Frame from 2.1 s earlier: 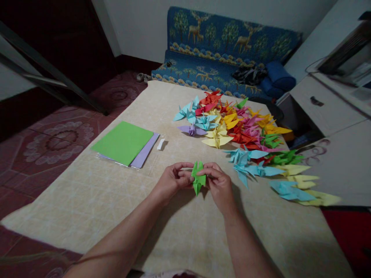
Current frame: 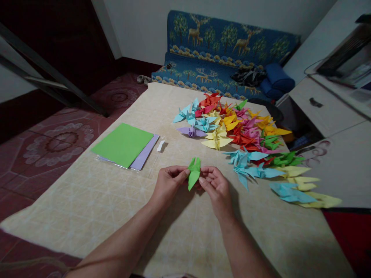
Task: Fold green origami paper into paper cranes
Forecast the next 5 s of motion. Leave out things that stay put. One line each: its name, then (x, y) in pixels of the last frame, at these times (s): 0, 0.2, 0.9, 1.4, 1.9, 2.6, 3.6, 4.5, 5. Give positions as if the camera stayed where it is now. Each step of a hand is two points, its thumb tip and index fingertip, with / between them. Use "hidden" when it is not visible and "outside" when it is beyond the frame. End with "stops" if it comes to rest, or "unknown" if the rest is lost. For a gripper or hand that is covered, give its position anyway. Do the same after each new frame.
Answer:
green origami crane: (194, 173) (195, 174) (204, 173) (203, 176) (206, 175) (205, 174) (198, 172) stops
left hand: (194, 171)/(193, 171) (196, 173)/(194, 171) (202, 179)/(199, 173) (195, 171)/(195, 178) (199, 178)/(193, 180) (197, 176)/(190, 179) (199, 175)/(192, 183) stops
right hand: (199, 178)/(202, 171) (198, 177)/(201, 173) (199, 174)/(202, 174) (201, 172)/(202, 174) (204, 170)/(205, 174) (198, 175)/(202, 175) (207, 172)/(209, 170) (207, 173)/(206, 172) (205, 174)/(204, 173)

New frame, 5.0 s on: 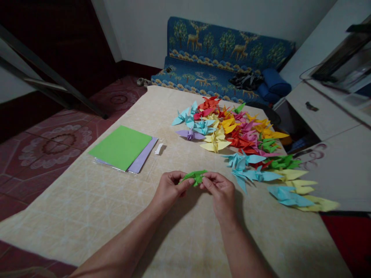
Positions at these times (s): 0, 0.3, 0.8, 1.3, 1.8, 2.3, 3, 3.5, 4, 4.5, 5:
green origami crane: (196, 177) (197, 179) (198, 179) (202, 176) (202, 176) (199, 173) (198, 177) (195, 179) (194, 177) (194, 179) (184, 173)
left hand: (197, 179)/(192, 185) (196, 179)/(192, 189) (193, 177)/(189, 190) (192, 176)/(189, 190) (197, 180)/(193, 181) (193, 175)/(191, 183) (188, 172)/(184, 180) (183, 174)/(182, 179) (184, 172)/(182, 178) (185, 171)/(182, 179) (171, 162)/(167, 159)
right hand: (203, 178)/(203, 177) (204, 178)/(204, 182) (206, 178)/(205, 182) (212, 176)/(212, 176) (214, 175)/(212, 176) (207, 176)/(200, 173) (210, 175)/(211, 183) (207, 177)/(208, 183) (207, 177)/(209, 184) (205, 178)/(205, 181) (199, 175)/(200, 181)

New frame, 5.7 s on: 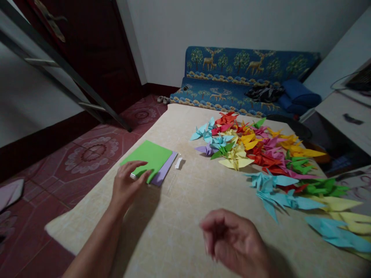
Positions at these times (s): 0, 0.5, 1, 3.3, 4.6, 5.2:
green origami paper sheet: (147, 158) (146, 158) (146, 158) (150, 165) (152, 161) (200, 210)
left hand: (151, 172)/(147, 164) (152, 182)/(151, 175) (149, 175)/(148, 176) (167, 250)/(158, 256) (153, 183)/(146, 187) (212, 277)/(206, 251)

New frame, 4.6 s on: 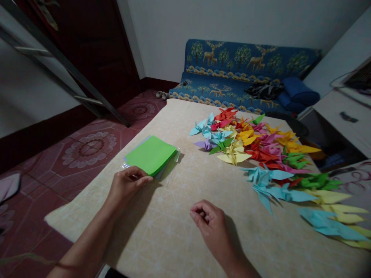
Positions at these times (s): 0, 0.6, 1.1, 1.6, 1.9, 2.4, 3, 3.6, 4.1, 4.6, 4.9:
green origami paper sheet: (151, 154) (198, 200) (211, 205) (214, 200) stops
left hand: (152, 176)/(145, 180) (208, 262)/(203, 239) (193, 220)/(198, 220) (193, 194)/(188, 199) (191, 193)/(185, 198) (192, 191)/(186, 194) (193, 191)/(193, 186) (193, 191)/(194, 188) (191, 190)/(194, 189) (190, 191)/(193, 190) (189, 191)/(191, 191)
right hand: (195, 213)/(193, 215) (216, 223)/(199, 218) (230, 230)/(220, 226) (230, 206)/(232, 199) (231, 204)/(231, 203) (230, 203)/(227, 199) (229, 203)/(227, 198) (230, 202)/(227, 196) (230, 202)/(227, 196) (231, 200)/(228, 200) (229, 199)/(227, 188)

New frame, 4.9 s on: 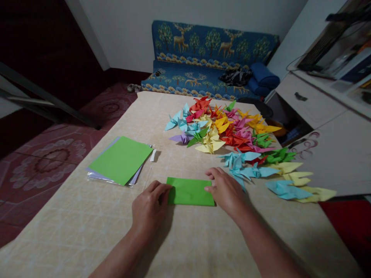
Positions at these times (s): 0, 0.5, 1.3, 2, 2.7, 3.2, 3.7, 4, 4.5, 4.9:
green origami paper sheet: (190, 192) (187, 192) (190, 183) (187, 186) (183, 196) (182, 200) stops
left hand: (168, 190)/(171, 189) (168, 183)/(162, 169) (170, 174)/(172, 173) (166, 173)/(165, 176) (167, 174)/(162, 172) (171, 178)/(173, 177) (174, 185)/(178, 181) (178, 199)/(178, 181) (195, 234)/(180, 185) (174, 193)/(178, 184)
right hand: (209, 188)/(206, 177) (203, 189)/(206, 189) (206, 184)/(209, 187) (203, 187)/(208, 192) (201, 202)/(196, 200) (195, 208)/(192, 215) (198, 208)/(194, 216) stops

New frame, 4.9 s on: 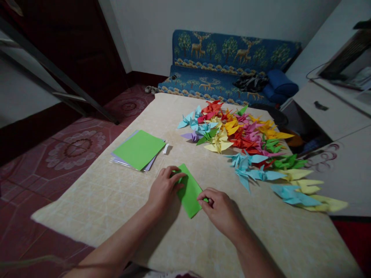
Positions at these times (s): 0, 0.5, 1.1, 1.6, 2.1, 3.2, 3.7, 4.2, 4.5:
left hand: (182, 183)/(186, 176) (184, 178)/(183, 171) (199, 221)/(199, 196) (186, 209)/(196, 206) (184, 193)/(178, 198) (181, 182)/(176, 190) (182, 181)/(176, 189) (181, 180)/(175, 188) (181, 179)/(176, 186)
right hand: (203, 201)/(199, 202) (204, 201)/(200, 200) (204, 197)/(203, 198) (211, 214)/(197, 198) (196, 187)/(195, 187) (198, 185)/(194, 184) (199, 186)/(194, 187) (199, 185)/(195, 186) (193, 181)/(195, 179)

